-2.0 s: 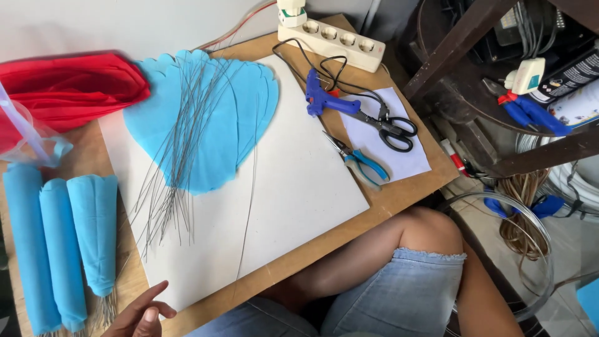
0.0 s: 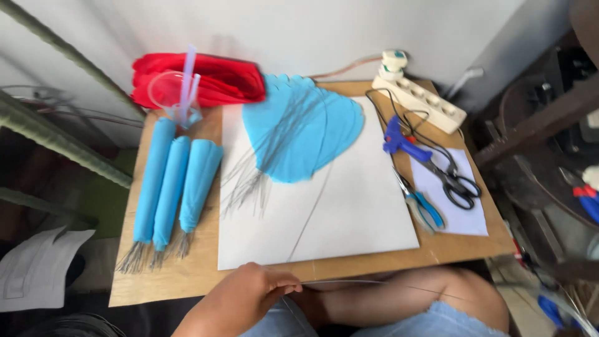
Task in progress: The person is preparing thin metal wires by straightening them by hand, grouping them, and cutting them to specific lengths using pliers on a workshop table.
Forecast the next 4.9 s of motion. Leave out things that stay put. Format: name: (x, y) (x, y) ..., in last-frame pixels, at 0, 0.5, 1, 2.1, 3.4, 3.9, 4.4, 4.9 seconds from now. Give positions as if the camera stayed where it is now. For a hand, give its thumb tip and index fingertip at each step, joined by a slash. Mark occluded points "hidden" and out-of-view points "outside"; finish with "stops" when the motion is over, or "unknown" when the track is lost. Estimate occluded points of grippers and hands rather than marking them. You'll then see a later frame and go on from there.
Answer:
long thin silver wire: (346, 282) (354, 285) (357, 267) (314, 234) (304, 193) (303, 202) (304, 205) (308, 202)
left hand: (291, 288)/(297, 293) (292, 295)/(308, 289) (321, 262)/(334, 255) (301, 223)/(307, 225) (293, 165)/(296, 168) (296, 191)/(297, 190) (291, 188)/(292, 189) (294, 181)/(295, 180)

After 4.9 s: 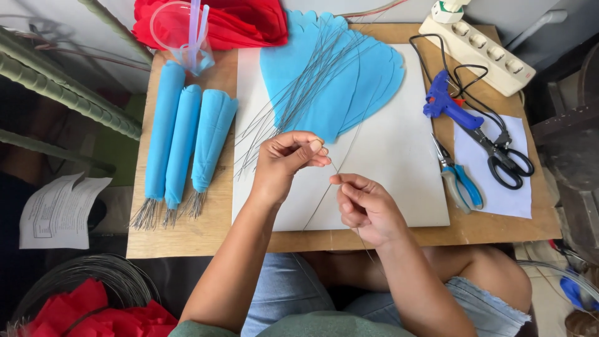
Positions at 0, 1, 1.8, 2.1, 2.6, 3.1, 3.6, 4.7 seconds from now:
long thin silver wire: (334, 168) (331, 167) (335, 175) (337, 176) (329, 169) (325, 157) (334, 162) (327, 156)
left hand: (319, 144)/(320, 142) (320, 144)/(320, 152) (334, 162)/(330, 166) (334, 161)/(332, 166) (323, 153)/(321, 150) (324, 151)/(322, 148) (331, 154)/(330, 155) (332, 157)/(331, 160)
right hand: (346, 188)/(332, 178) (349, 187)/(338, 170) (345, 186)/(339, 178) (347, 187)/(339, 179) (347, 192)/(338, 184) (345, 193)/(336, 186) (353, 188)/(345, 184) (362, 186)/(353, 183)

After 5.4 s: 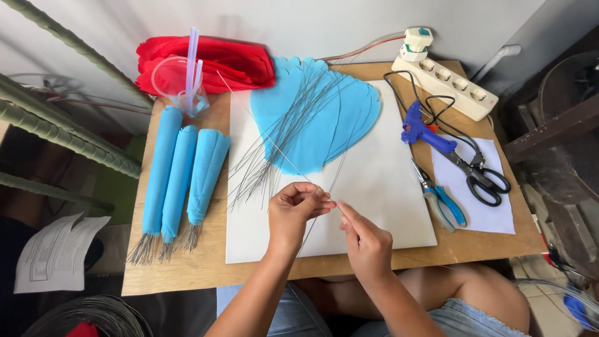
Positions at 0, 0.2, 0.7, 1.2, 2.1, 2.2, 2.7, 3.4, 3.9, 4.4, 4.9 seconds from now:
long thin silver wire: (304, 176) (305, 177) (297, 190) (281, 187) (319, 185) (324, 188) (310, 190) (311, 199) (315, 191) (324, 203) (308, 208)
left hand: (320, 192)/(317, 193) (318, 194)/(315, 192) (307, 194)/(302, 194) (256, 178)/(254, 177) (325, 190)/(324, 190) (335, 196)/(333, 197) (316, 191)/(313, 191) (303, 193)/(301, 190) (322, 201)/(321, 200) (309, 193)/(307, 193) (277, 183)/(273, 187)
right hand: (350, 219)/(342, 207) (353, 222)/(339, 209) (354, 225)/(345, 216) (375, 229)/(364, 225) (367, 237)/(353, 229) (370, 235)/(355, 225) (362, 242)/(350, 233) (366, 250)/(352, 247) (358, 236)/(341, 220) (382, 244)/(364, 227) (390, 274)/(376, 261)

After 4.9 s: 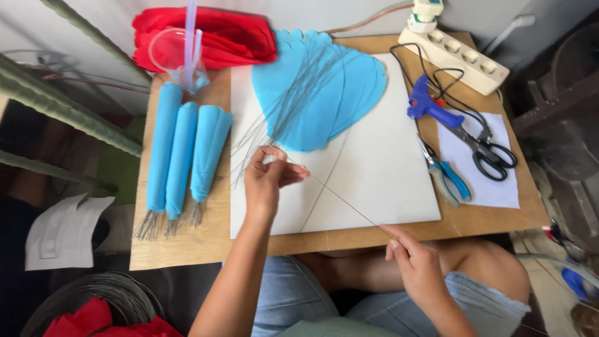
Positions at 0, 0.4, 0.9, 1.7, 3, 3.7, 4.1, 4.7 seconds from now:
long thin silver wire: (314, 179) (305, 186) (328, 191) (341, 191) (329, 175) (316, 171) (314, 161) (311, 173)
left hand: (282, 153)/(279, 157) (275, 152)/(271, 155) (308, 168)/(310, 168) (348, 192)/(344, 188) (343, 191)/(336, 186) (322, 178)/(322, 177) (324, 178)/(325, 172) (310, 169)/(311, 163)
right hand: (395, 243)/(381, 231) (381, 260)/(364, 249) (373, 240)/(359, 222) (364, 224)/(351, 218) (361, 223)/(349, 217) (364, 225)/(352, 212) (354, 220)/(340, 211) (351, 231)/(337, 221)

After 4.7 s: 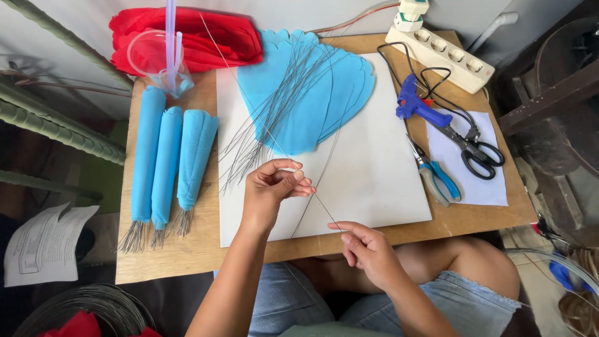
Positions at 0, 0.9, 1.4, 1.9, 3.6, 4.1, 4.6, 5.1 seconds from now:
long thin silver wire: (301, 178) (303, 183) (315, 200) (358, 212) (323, 201) (319, 202) (321, 196) (336, 185)
short cut piece of thin wire: (319, 181) (319, 181) (319, 181) (328, 179) (318, 192) (296, 192) (300, 180) (313, 177)
left hand: (301, 174)/(301, 168) (300, 181)/(300, 170) (298, 176)/(297, 169) (325, 182)/(312, 180) (311, 176)/(317, 171) (300, 173)/(308, 168) (312, 181)/(323, 177) (331, 184)/(343, 175)
right hand: (344, 235)/(329, 225) (347, 248)/(330, 235) (363, 266)/(347, 255) (417, 252)/(405, 235) (373, 267)/(372, 268) unknown

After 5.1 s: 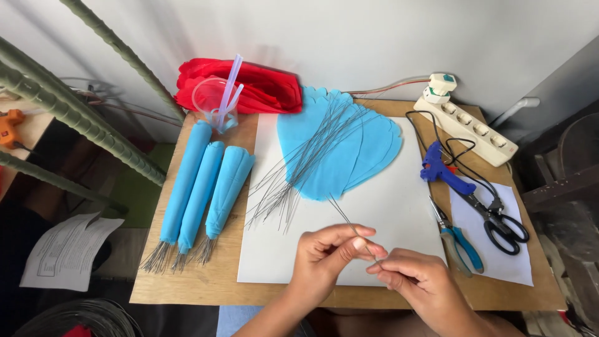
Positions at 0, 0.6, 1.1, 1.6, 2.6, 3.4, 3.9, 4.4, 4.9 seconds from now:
long thin silver wire: (363, 242) (383, 280) (378, 281) (381, 280) (368, 272) (369, 244) (362, 239) (354, 231) (366, 234)
short cut piece of thin wire: (360, 239) (381, 273) (377, 274) (379, 272) (361, 262) (366, 236) (347, 223) (347, 221) (359, 215)
left hand: (360, 241)/(372, 233) (375, 250)/(388, 239) (371, 247)/(382, 233) (370, 243)/(382, 232) (349, 217)/(355, 208) (379, 254)/(375, 250) (360, 232)/(356, 228) (357, 232)/(353, 225) (378, 265)/(376, 262)
right hand: (380, 277)/(374, 269) (400, 243)/(383, 219) (385, 219)/(361, 220) (385, 218)/(361, 212) (355, 250)/(352, 251) (361, 222)/(358, 219) (370, 246)/(370, 243) (367, 252)/(362, 255) (371, 238)/(368, 239)

